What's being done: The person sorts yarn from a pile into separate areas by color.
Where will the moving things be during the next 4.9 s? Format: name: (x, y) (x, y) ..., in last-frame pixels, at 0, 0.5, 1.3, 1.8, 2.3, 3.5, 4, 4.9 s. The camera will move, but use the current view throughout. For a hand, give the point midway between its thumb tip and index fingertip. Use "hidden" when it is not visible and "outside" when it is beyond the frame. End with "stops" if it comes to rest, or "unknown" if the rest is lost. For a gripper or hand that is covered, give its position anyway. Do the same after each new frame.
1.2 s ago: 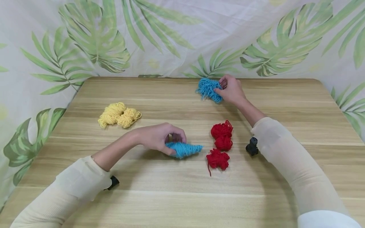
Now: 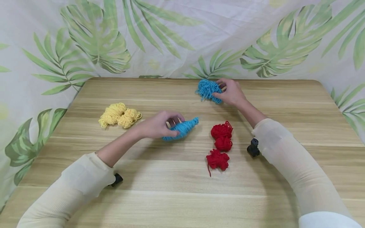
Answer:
tapered blue yarn skein: (182, 130) (182, 125) (183, 117) (184, 112) (184, 108) (187, 101) (190, 98) (196, 98)
left hand: (175, 128) (176, 122) (177, 115) (179, 110) (179, 105) (181, 95) (184, 93) (186, 93)
right hand: (208, 89) (208, 90) (209, 90) (208, 90) (208, 90) (215, 94) (216, 100) (215, 125)

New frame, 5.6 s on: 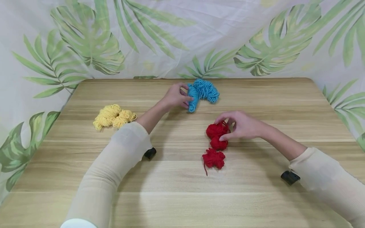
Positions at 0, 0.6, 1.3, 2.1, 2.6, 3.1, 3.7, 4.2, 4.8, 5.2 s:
large red yarn bundle: (218, 136) (218, 136) (218, 136) (223, 130) (227, 126) (232, 120) (238, 114) (243, 110) (251, 106) (257, 104)
left hand: (185, 95) (183, 96) (179, 101) (186, 108) (190, 112) (196, 119) (202, 127) (206, 134) (211, 144) (212, 149)
right hand: (211, 132) (213, 131) (215, 130) (221, 124) (225, 120) (230, 115) (237, 110) (242, 106) (250, 102) (255, 100)

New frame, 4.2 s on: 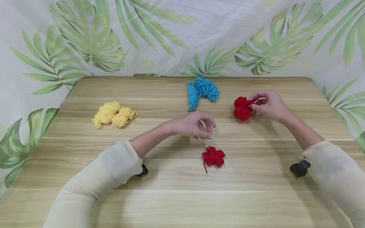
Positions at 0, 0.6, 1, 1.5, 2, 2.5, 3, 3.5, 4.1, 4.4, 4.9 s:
large red yarn bundle: (244, 108) (251, 105) (257, 103) (263, 102) (266, 101) (268, 103) stops
small red yarn bundle: (213, 157) (213, 157) (213, 157) (214, 157) (214, 157) (214, 157) (215, 154) (216, 153) (217, 153) (218, 152) (222, 146)
left hand: (206, 133) (211, 142) (212, 147) (210, 152) (208, 154) (208, 152) (209, 149) (210, 148) (210, 148) (211, 146) (214, 141)
right hand: (242, 105) (250, 101) (256, 99) (261, 98) (266, 98) (267, 100) (270, 101) stops

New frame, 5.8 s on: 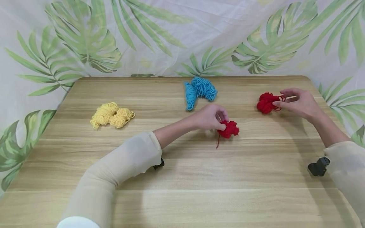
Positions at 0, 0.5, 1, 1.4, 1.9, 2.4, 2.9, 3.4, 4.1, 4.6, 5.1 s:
small red yarn bundle: (229, 129) (234, 124) (236, 117) (238, 114) (240, 113) (243, 110) (245, 106) (247, 102) (249, 102) (251, 104) (254, 106)
left hand: (219, 125) (224, 120) (226, 114) (228, 112) (231, 110) (233, 108) (235, 103) (237, 100) (240, 99) (241, 101) (245, 104)

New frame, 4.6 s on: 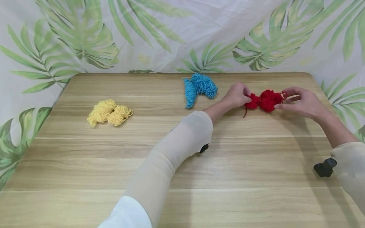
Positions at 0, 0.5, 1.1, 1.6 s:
left hand: (242, 98) (246, 101) (244, 101) (233, 99)
right hand: (270, 99) (272, 98) (274, 93) (262, 93)

